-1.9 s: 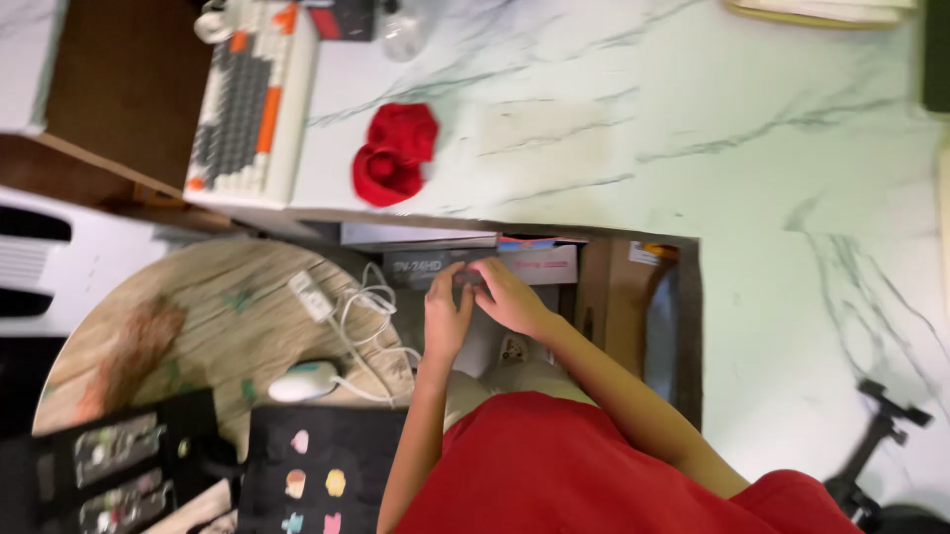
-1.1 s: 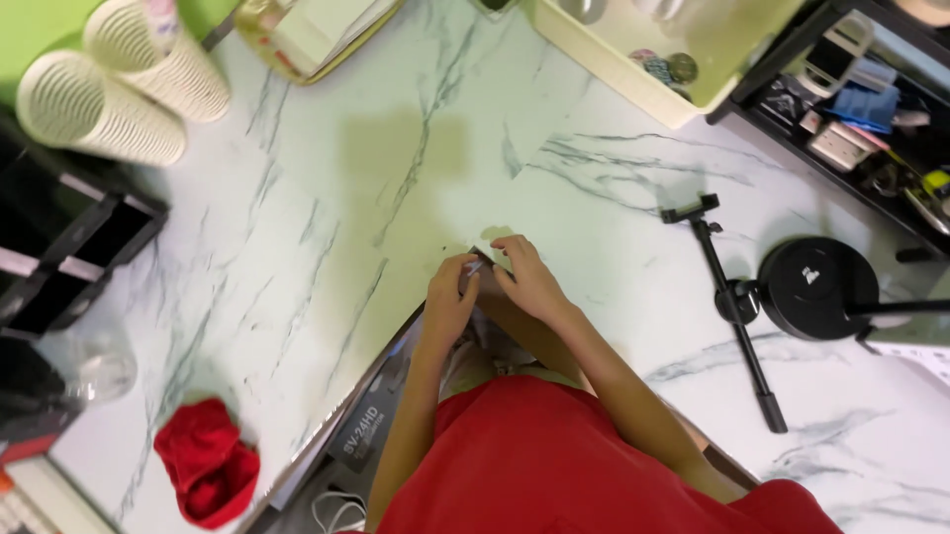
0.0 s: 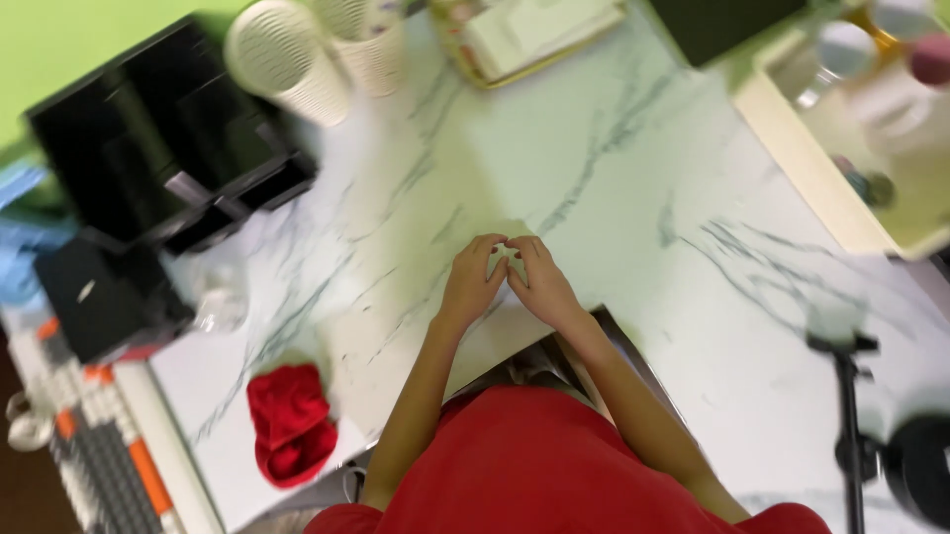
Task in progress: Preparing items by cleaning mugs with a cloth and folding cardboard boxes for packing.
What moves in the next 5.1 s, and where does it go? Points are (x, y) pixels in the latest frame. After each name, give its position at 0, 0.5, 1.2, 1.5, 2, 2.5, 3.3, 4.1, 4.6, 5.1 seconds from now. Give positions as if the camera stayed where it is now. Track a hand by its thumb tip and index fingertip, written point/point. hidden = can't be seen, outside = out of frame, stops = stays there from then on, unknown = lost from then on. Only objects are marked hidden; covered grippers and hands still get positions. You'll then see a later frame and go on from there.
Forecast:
stack of flat white cardboard boxes: (534, 27) (534, 27) (534, 27) (534, 27) outside outside (546, 161) (562, 148) stops
white cardboard window box: hidden hidden hidden hidden hidden hidden hidden (555, 170) (516, 155) (480, 196)
left hand: (505, 260)/(503, 238) (426, 304)/(416, 286) (581, 206)/(581, 181) (566, 107)/(561, 63) (571, 40)/outside (575, 32)/outside (529, 228)/(535, 177) (521, 233)/(515, 175) (532, 234)/(499, 159) (476, 247)/(448, 185)
right hand: (509, 270)/(509, 244) (442, 311)/(426, 286) (607, 230)/(611, 205) (603, 126)/(605, 106) (627, 9)/outside outside (607, 204)/(619, 188) (595, 214)/(614, 181) (531, 225)/(536, 198) (491, 226)/(510, 174)

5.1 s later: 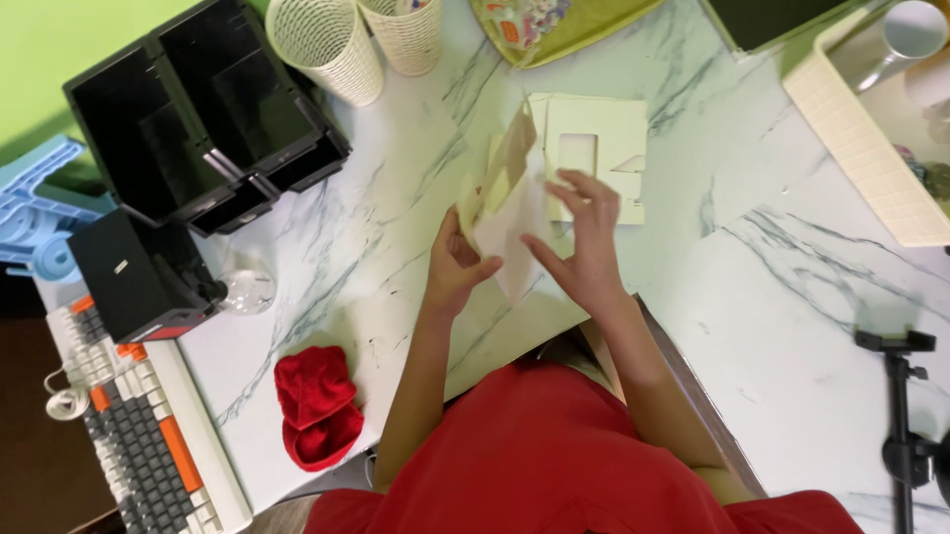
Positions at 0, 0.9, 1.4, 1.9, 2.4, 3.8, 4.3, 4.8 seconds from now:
white cardboard window box: (506, 208) (504, 229) (518, 205) (515, 201) (536, 232) (533, 234) (533, 235) (536, 252)
left hand: (501, 262)/(470, 193) (475, 254)/(439, 170) (487, 239)/(470, 181) (536, 288)/(457, 162) (524, 300)/(485, 174) (511, 295)/(482, 171) (507, 294)/(483, 171) (517, 312)/(500, 184)
right hand: (519, 242)/(541, 188) (518, 270)/(541, 181) (540, 240)/(566, 200) (506, 271)/(564, 191) (545, 308)/(552, 187) (585, 252)/(550, 208) (551, 276)/(543, 223) (576, 249)/(554, 219)

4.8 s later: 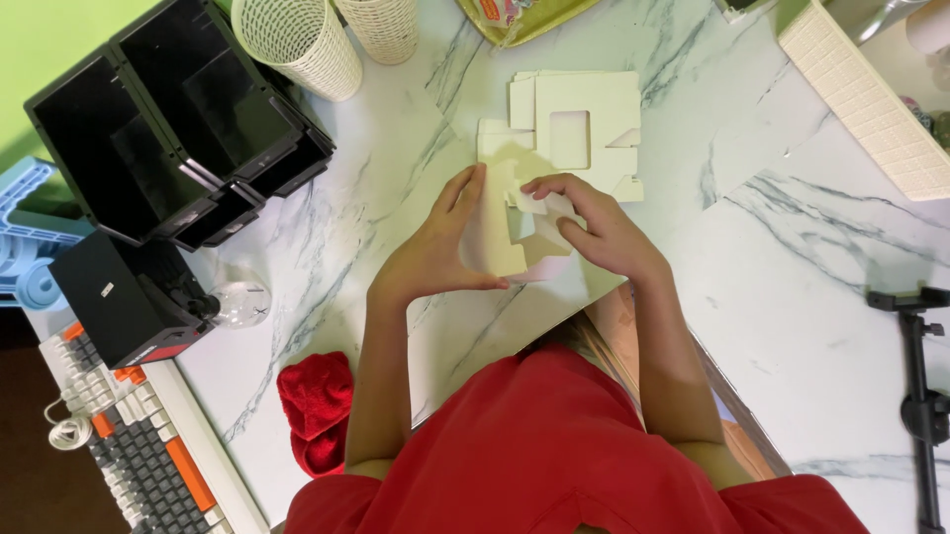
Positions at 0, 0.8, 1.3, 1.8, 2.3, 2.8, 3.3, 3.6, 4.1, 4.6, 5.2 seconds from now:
white cardboard window box: (522, 230) (530, 240) (515, 251) (515, 245) (503, 237) (497, 232) (494, 225) (498, 225) (501, 231) stops
left hand: (508, 293)/(479, 162) (505, 301)/(507, 205) (497, 311)/(507, 215) (495, 309)/(511, 225) (491, 280)/(491, 197) (493, 271)/(489, 198) (504, 247)/(482, 187) (495, 240)/(480, 191) (513, 256)/(477, 187) (514, 248)/(489, 200) (531, 272)/(487, 192)
right hand: (564, 223)/(538, 194) (577, 216)/(552, 195) (536, 225)/(534, 200) (544, 199)/(538, 190) (531, 259)/(529, 250) (527, 255)/(528, 246) (522, 238)/(514, 220) (514, 233)/(504, 204) (515, 222)/(530, 168) (525, 219)/(506, 198) (527, 235)/(508, 226)

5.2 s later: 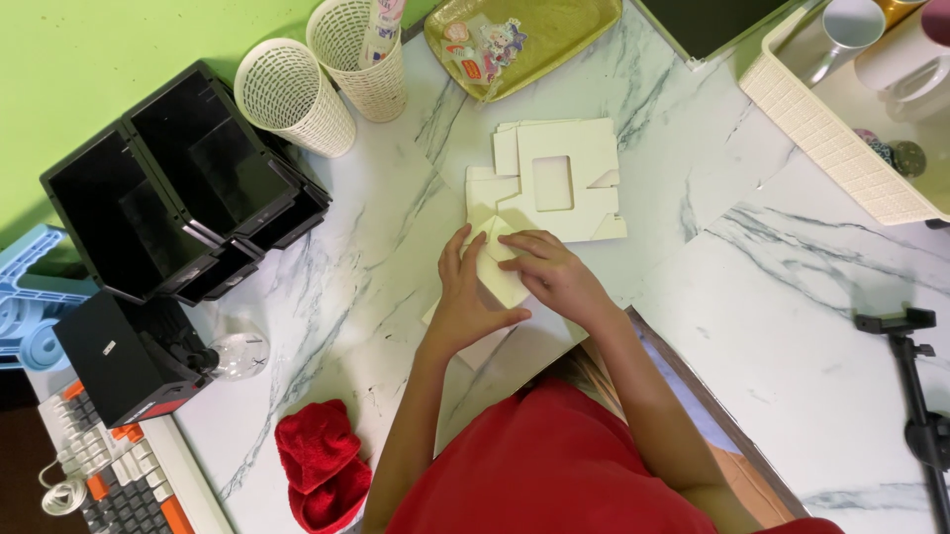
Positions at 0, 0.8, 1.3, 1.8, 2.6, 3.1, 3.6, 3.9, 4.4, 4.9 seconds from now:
white cardboard window box: (500, 273) (503, 265) (498, 262) (510, 256) (515, 265) (527, 269) (532, 271) (537, 268) (533, 209) (483, 207)
left hand: (528, 310)/(482, 234) (529, 303)/(487, 235) (525, 300)/(488, 235) (534, 303)/(495, 235) (532, 318)/(497, 247) (537, 329)/(516, 251) (538, 332)/(523, 253) (547, 331)/(513, 234) (541, 302)/(476, 213) (469, 260)/(438, 228)
right hand: (523, 274)/(504, 267) (526, 263)/(515, 251) (522, 268)/(512, 255) (515, 254)/(524, 215) (526, 261)/(535, 207) (538, 262)/(541, 229) (534, 278)/(538, 224) (537, 269)/(536, 222) (513, 268)/(518, 224) (488, 296)/(471, 274)

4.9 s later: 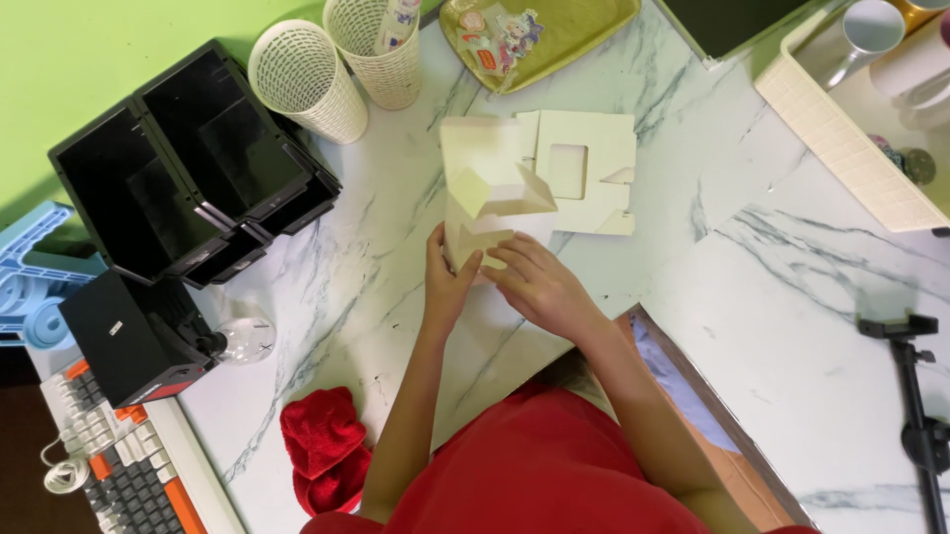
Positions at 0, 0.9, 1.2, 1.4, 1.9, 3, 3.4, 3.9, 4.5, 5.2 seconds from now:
white cardboard window box: (496, 200) (398, 140) stops
white cardboard window box: hidden (547, 177) (548, 177) (549, 180) (559, 174) (543, 255) (570, 270) (566, 313) (560, 301) (555, 263)
left hand: (480, 253)/(448, 220) (406, 191)/(356, 167) (428, 236)/(391, 212) (468, 258)/(461, 242) (553, 274)/(519, 211) (508, 258)/(512, 194) (530, 288)/(529, 213) (557, 407)/(538, 245) (560, 382)/(553, 248) (562, 325)/(533, 220)
right hand: (500, 291)/(484, 268) (446, 208)/(434, 164) (489, 218)/(481, 180) (539, 244)/(546, 192) (546, 248)/(565, 207) (542, 355)/(536, 246) (596, 261)/(590, 236) (602, 242)/(583, 230) (597, 235)/(577, 228) (589, 263)/(586, 222)

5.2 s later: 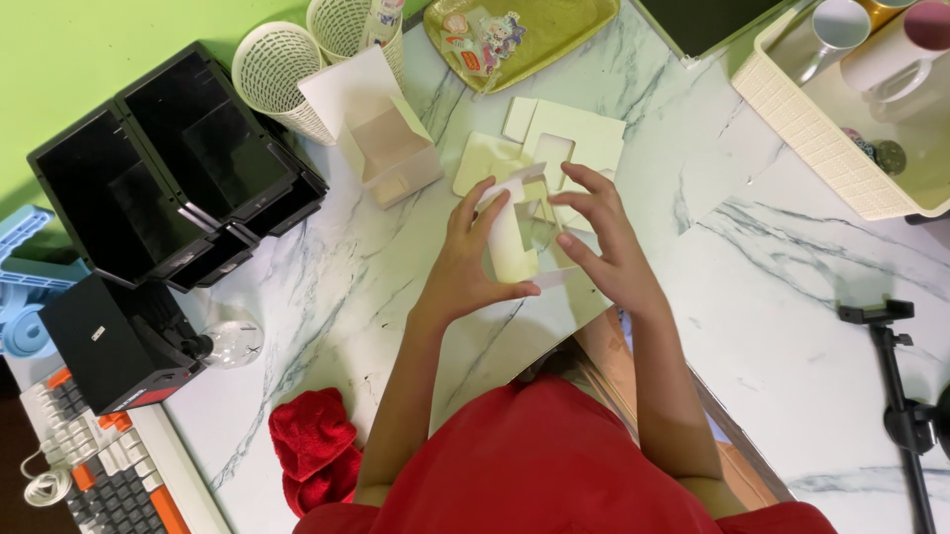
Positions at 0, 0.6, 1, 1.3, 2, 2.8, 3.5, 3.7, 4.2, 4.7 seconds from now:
left hand: (540, 298)/(508, 196) (514, 253)/(491, 191) (531, 278)/(495, 191) (541, 280)/(507, 191) (534, 278)/(510, 205) (538, 258)/(519, 211) (535, 255)/(514, 210) (531, 256)/(508, 196) (533, 265)/(515, 205) (527, 267)/(516, 206)
right hand: (562, 231)/(557, 192) (545, 263)/(530, 240) (551, 232)/(552, 195) (545, 236)/(567, 167) (570, 217)/(572, 176) (562, 230)/(538, 189) (529, 253)/(524, 216) (528, 249)/(526, 211) (538, 237)/(523, 201) (536, 234)/(529, 204)

